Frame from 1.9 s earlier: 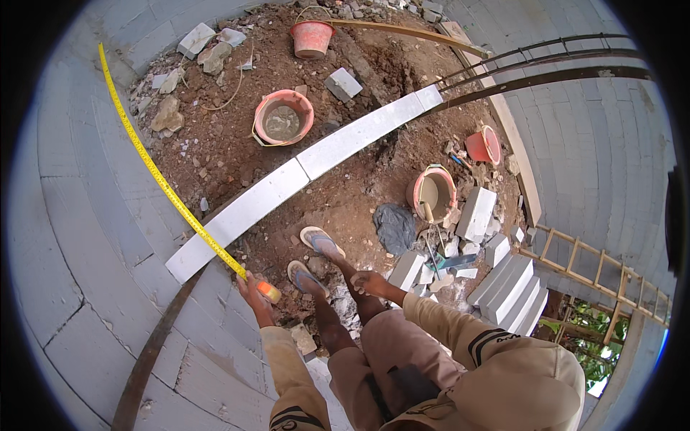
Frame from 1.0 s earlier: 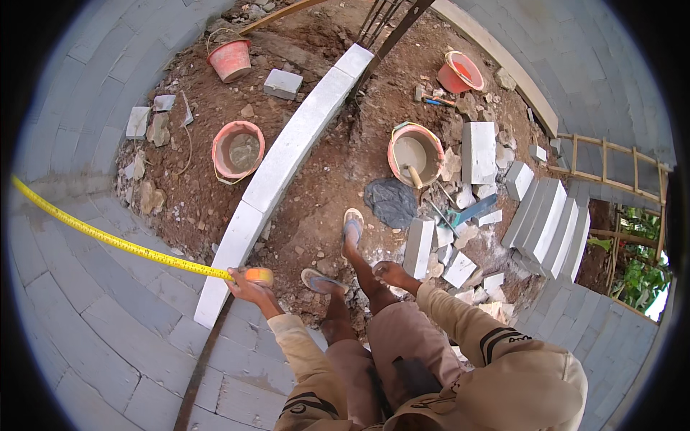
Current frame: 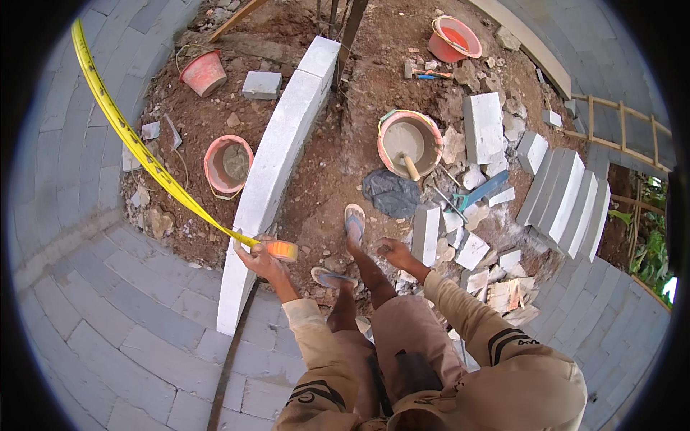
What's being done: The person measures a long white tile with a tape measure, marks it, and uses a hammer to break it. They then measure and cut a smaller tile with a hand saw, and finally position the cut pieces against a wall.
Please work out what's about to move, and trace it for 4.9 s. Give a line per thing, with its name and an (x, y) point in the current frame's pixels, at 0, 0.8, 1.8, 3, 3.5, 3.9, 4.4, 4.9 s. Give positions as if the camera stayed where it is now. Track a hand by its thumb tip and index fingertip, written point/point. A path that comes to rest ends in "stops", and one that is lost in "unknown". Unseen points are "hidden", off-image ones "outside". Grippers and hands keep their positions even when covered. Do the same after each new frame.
orange tape measure with yellow blade: (280, 251) (326, 253) (344, 218) (412, 205) stops
claw hammer with grey metal handle: (446, 200) (446, 200) (446, 200) (446, 200) (452, 208) (446, 193) (338, 114) (333, 108)
left hand: (253, 243)/(239, 234) (302, 234)/(310, 233) (322, 214)/(293, 197) (274, 109)/(263, 101) (304, 70)/(298, 55) (308, 75)/(305, 61) (314, 79)/(311, 64) (315, 81)/(313, 66)
right hand: (377, 251)/(376, 245) (392, 256)/(390, 255) (347, 215)/(330, 218) (413, 213)/(422, 204) (445, 208)/(449, 202) (444, 202)/(445, 209) (348, 121)/(338, 128) (344, 116)/(334, 121)

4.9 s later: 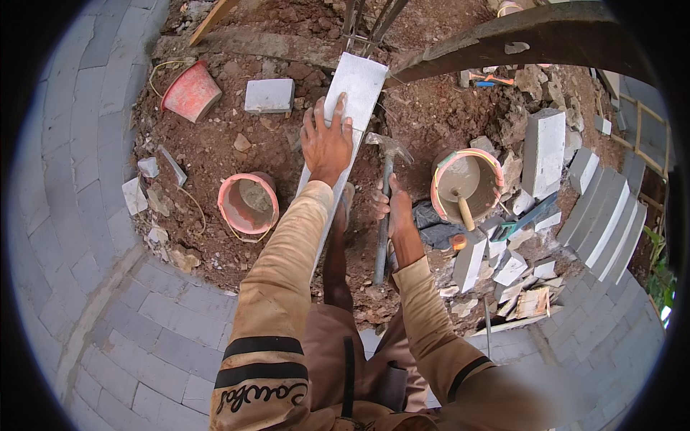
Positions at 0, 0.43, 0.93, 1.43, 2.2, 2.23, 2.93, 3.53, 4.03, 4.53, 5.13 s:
claw hammer with grey metal handle: (386, 196) (387, 177) (394, 184) (384, 202) (392, 153) (391, 149) (395, 131) stops
left hand: (347, 122)/(342, 96) (347, 122)/(341, 96) (344, 121)/(340, 96) (345, 121)/(341, 96) (385, 90)/(315, 57) (384, 89)/(314, 56) (378, 82)/(332, 57) (380, 80)/(342, 59) stops
right hand: (394, 173)/(381, 184) (395, 150)/(383, 163) (401, 162)/(386, 171) (385, 181)/(375, 190) (380, 151)/(375, 148) (379, 148)/(374, 145) (382, 133)/(379, 130) (381, 134)/(379, 131) (384, 134)/(382, 132) (375, 129)/(372, 127) (379, 132)/(376, 129)

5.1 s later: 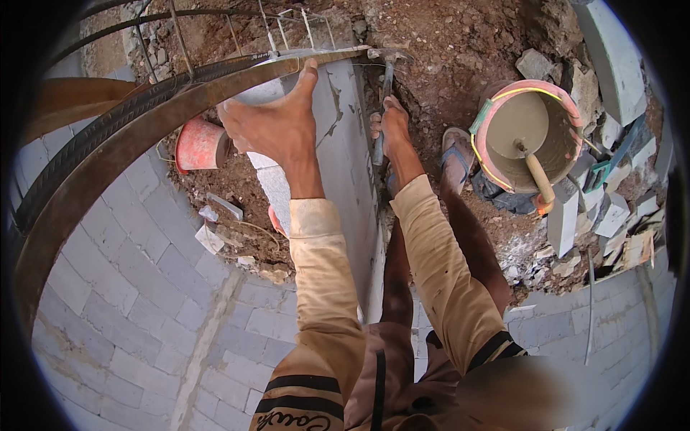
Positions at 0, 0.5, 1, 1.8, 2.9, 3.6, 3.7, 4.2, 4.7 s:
claw hammer with grey metal handle: (385, 101) (376, 101) (405, 144) (398, 289) (342, 272) (551, 332) (555, 312) (561, 191) (574, 197)
left hand: (301, 68)/(242, 86) (305, 68)/(246, 84) (289, 122)/(221, 127) (294, 196)/(279, 186) (305, 220)/(308, 210) (298, 219)/(299, 207) (296, 217)/(298, 206) (318, 335)/(317, 328) (430, 366)/(430, 356)
right hand: (387, 102)/(384, 97) (377, 102)/(377, 98) (404, 150)/(399, 144) (411, 292)/(399, 283) (373, 296)/(379, 271) (548, 343)/(551, 335) (557, 314)/(565, 307) (580, 194)/(576, 181) (597, 224)/(596, 208)

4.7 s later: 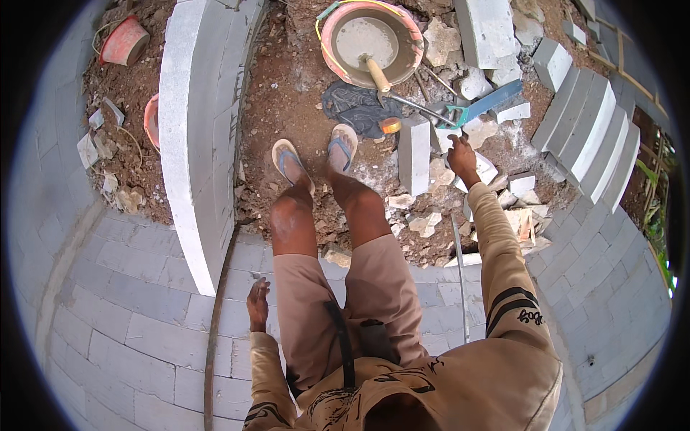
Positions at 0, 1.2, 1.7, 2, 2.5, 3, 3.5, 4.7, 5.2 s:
white block with a chipped corner: (487, 30) (487, 30) (487, 30) (487, 30) (487, 30) (487, 30) (487, 30) (487, 24) (486, 49)
left hand: (262, 283)/(264, 277) (236, 301)/(240, 281) (259, 284)/(264, 267) (254, 283)/(256, 259) (283, 284)/(285, 264) (272, 268)/(275, 252) (357, 184)/(357, 174) (446, 52)/(432, 43) (517, 47)/(493, 3)

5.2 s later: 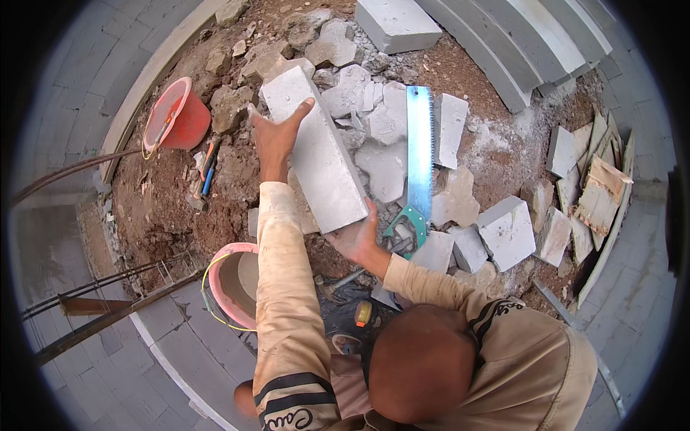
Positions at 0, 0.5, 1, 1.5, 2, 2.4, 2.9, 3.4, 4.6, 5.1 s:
orange tape measure with yellow blade: (363, 314) (363, 314) (363, 314) (363, 314) (371, 309) (358, 296) (356, 290) (366, 297) (258, 221) (257, 210)
white block with a chipped corner: (315, 151) (305, 161) (358, 153) (345, 153) stops
left hand: (311, 103)/(249, 111) (291, 143)/(260, 128) (341, 124)/(339, 105) (363, 256)/(353, 246) (378, 315)/(361, 303) (361, 310)/(347, 292) (324, 278)/(347, 263) (366, 284)/(370, 265) (266, 195)/(267, 198) (266, 185)/(267, 183)
right hand: (368, 194)/(337, 197) (321, 223)/(300, 223) (329, 293)/(316, 270) (399, 209)/(398, 198) (475, 275)/(467, 276) (442, 270)/(437, 264) (366, 287)/(362, 271) (371, 283)/(373, 267) (368, 102)/(364, 91) (367, 90)/(361, 84)

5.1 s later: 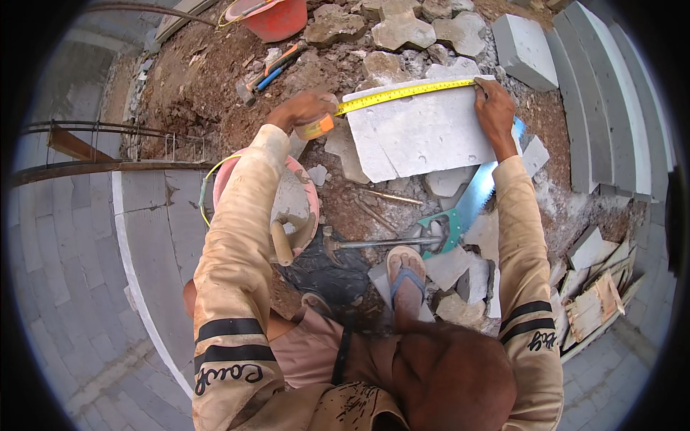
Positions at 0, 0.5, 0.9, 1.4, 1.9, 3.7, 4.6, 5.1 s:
orange tape measure with yellow blade: (316, 127) (319, 120) (320, 115) (322, 109) (321, 118) (356, 252) (518, 280) (527, 288)
left hand: (335, 110)/(334, 110) (333, 104)/(332, 100) (332, 99)/(328, 101) (332, 97)/(329, 97) (336, 102)/(330, 103) (375, 229)/(364, 217) (415, 190)/(414, 138) (350, 103)/(317, 91)
right hand: (480, 88)/(477, 80) (480, 83)/(479, 76) (475, 74)/(473, 69) (476, 74)/(474, 67) (482, 85)/(474, 71) (501, 207)/(502, 202) (515, 281)/(520, 274) (446, 243)/(451, 237)

